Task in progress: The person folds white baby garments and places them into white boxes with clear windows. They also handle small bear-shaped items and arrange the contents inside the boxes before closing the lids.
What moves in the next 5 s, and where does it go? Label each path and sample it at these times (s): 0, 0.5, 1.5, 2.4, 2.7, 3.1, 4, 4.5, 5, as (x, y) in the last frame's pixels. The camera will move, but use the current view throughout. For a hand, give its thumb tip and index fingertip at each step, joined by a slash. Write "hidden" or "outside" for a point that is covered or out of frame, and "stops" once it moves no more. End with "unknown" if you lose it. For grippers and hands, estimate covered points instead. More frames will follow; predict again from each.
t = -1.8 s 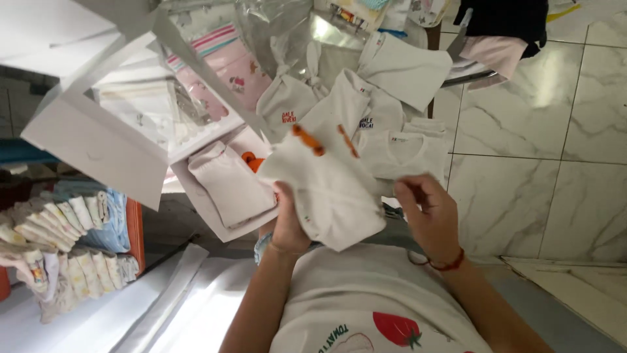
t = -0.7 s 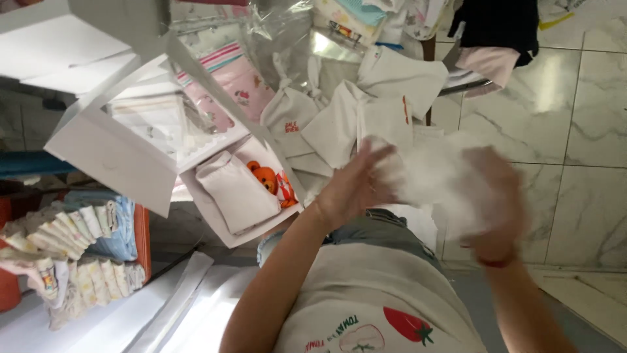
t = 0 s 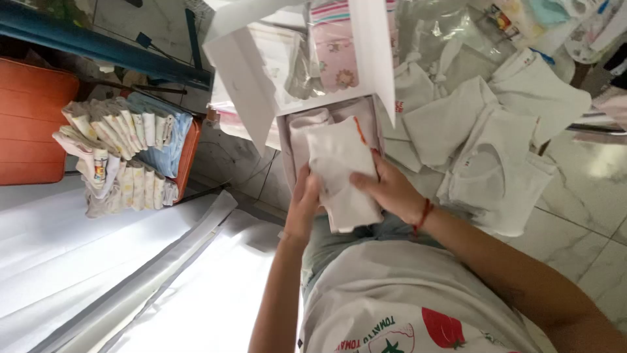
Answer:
folded white baby garment with bear print: (343, 175) (331, 143) (344, 145) (335, 146) (283, 115) stops
white knotted baby hat with red lettering: (411, 90) (411, 90) (411, 90) (517, 61) (338, 186) (336, 167) (326, 166) (336, 164) (326, 158)
left hand: (319, 175)/(316, 155) (336, 166)/(320, 156) (358, 195)/(361, 128) (339, 186)/(355, 148) (279, 194)/(304, 174) (310, 183)/(299, 161) (302, 189)/(298, 178) (297, 160)/(295, 144) (277, 155)/(276, 152)
right hand: (354, 177)/(353, 163) (357, 155)/(370, 118) (419, 117)/(427, 110) (561, 56)/(567, 28) (372, 153)/(369, 127) (352, 152)/(336, 135) (356, 187)/(340, 163) (350, 135)/(354, 135) (394, 143)/(398, 132)

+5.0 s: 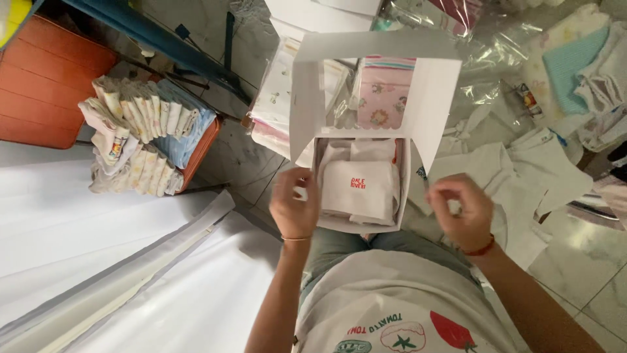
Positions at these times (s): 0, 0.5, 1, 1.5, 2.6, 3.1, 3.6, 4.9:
white window box with red-lettered baby set: (361, 172) (361, 187) (368, 182) (367, 182) outside outside outside outside
white window box with bear-print garment: hidden hidden hidden outside outside outside outside (400, 177)
white knotted baby hat with red lettering: (359, 188) (362, 186) (366, 185) (366, 184) outside outside outside hidden
left hand: (312, 175)/(313, 173) (307, 196)/(282, 123) (313, 214)/(319, 184) (331, 200)/(322, 177) (336, 115)/(322, 91) unknown
right hand: (426, 188)/(433, 180) (423, 202)/(428, 141) (416, 216)/(403, 194) (395, 216)/(389, 201) outside outside outside (430, 215)/(447, 180)

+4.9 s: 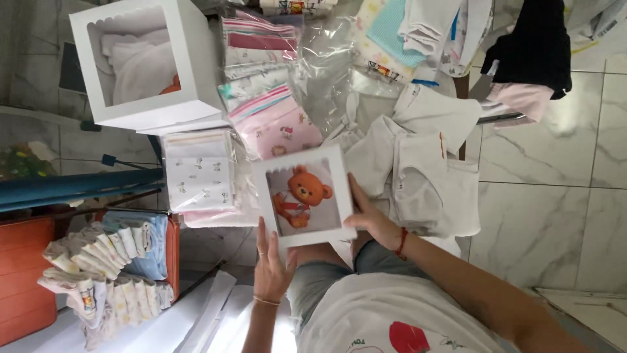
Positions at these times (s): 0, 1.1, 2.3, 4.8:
white window box with bear-print garment: (305, 196) (289, 196) (298, 178) (352, 149)
left hand: (295, 247)/(266, 232) (281, 242)/(269, 222) (321, 176)/(294, 135) outside
right hand: (345, 215)/(349, 172) (380, 237)/(375, 219) (414, 208)/(412, 193) (457, 117)/(460, 120)

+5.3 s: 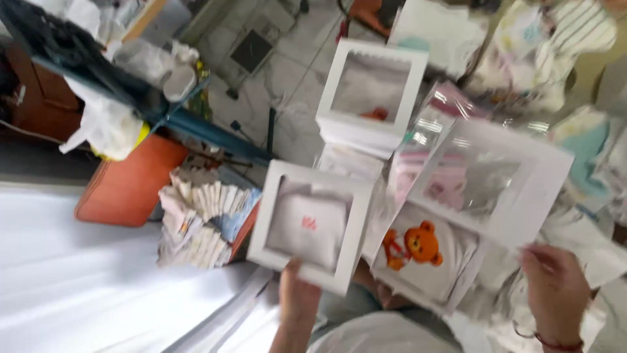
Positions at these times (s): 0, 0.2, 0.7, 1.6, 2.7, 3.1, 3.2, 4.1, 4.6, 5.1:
white window box with red-lettered baby set: (311, 226) (328, 197) (333, 185) (331, 186) (319, 181) (318, 179) (318, 178) (328, 195) (313, 183) (334, 195)
white window box with bear-print garment: (436, 245) (402, 237) stops
white knotted baby hat with red lettering: (310, 224) (324, 197) (332, 186) (332, 186) (320, 200) (328, 200) (329, 198) (331, 188) (334, 188) (338, 188)
left hand: (298, 255)/(305, 236) (321, 230)/(320, 229) (316, 247)/(318, 231) (288, 236)/(291, 223) (315, 215)/(312, 222) (329, 202)/(331, 191) (319, 184)/(327, 181) (279, 208)/(293, 209) (257, 179)/(263, 170) (276, 197)/(293, 204)
right hand: (518, 254)/(526, 250) (392, 255)/(389, 248) (328, 227)/(321, 203) (371, 208)/(362, 205) (356, 174)/(363, 144) (357, 173)/(364, 142) (357, 180)/(366, 146) (339, 243)/(335, 231) (339, 231)/(354, 175) (345, 239)/(332, 235)

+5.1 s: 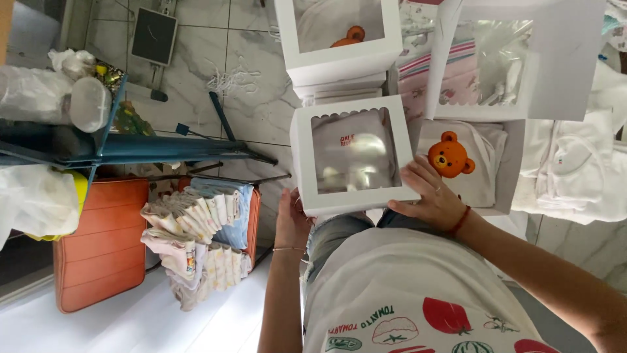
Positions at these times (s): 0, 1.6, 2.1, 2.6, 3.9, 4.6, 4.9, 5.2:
white window box with red-lettered baby set: (353, 157) outside outside hidden hidden hidden hidden hidden
white knotted baby hat with red lettering: (351, 147) outside hidden hidden hidden hidden hidden hidden
stack of folded white baby garments: hidden hidden hidden hidden (216, 278) (208, 293) stops
right hand: (389, 199)/(380, 203) outside outside unknown

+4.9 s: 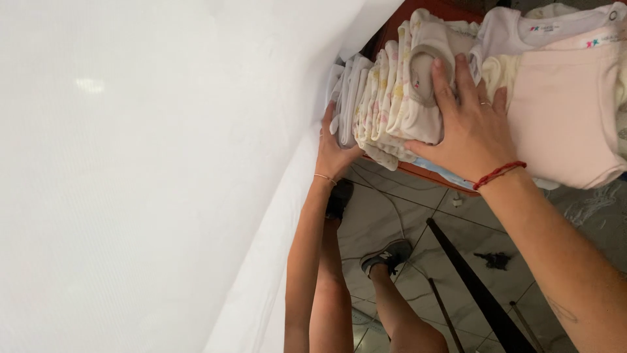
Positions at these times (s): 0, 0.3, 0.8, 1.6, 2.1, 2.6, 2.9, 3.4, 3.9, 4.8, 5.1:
stack of folded white baby garments: (346, 98) (343, 101) (344, 94) (349, 176) (403, 256) outside hidden hidden hidden hidden outside
left hand: (367, 144)/(330, 102) (364, 146)/(329, 107) (356, 133)/(321, 111) (351, 197)/(318, 178) (391, 294)/(375, 257) outside unknown
right hand: (405, 148)/(437, 64) (387, 160)/(424, 74) (371, 137)/(398, 86) (395, 158)/(399, 90) (472, 151)/(472, 117) unknown

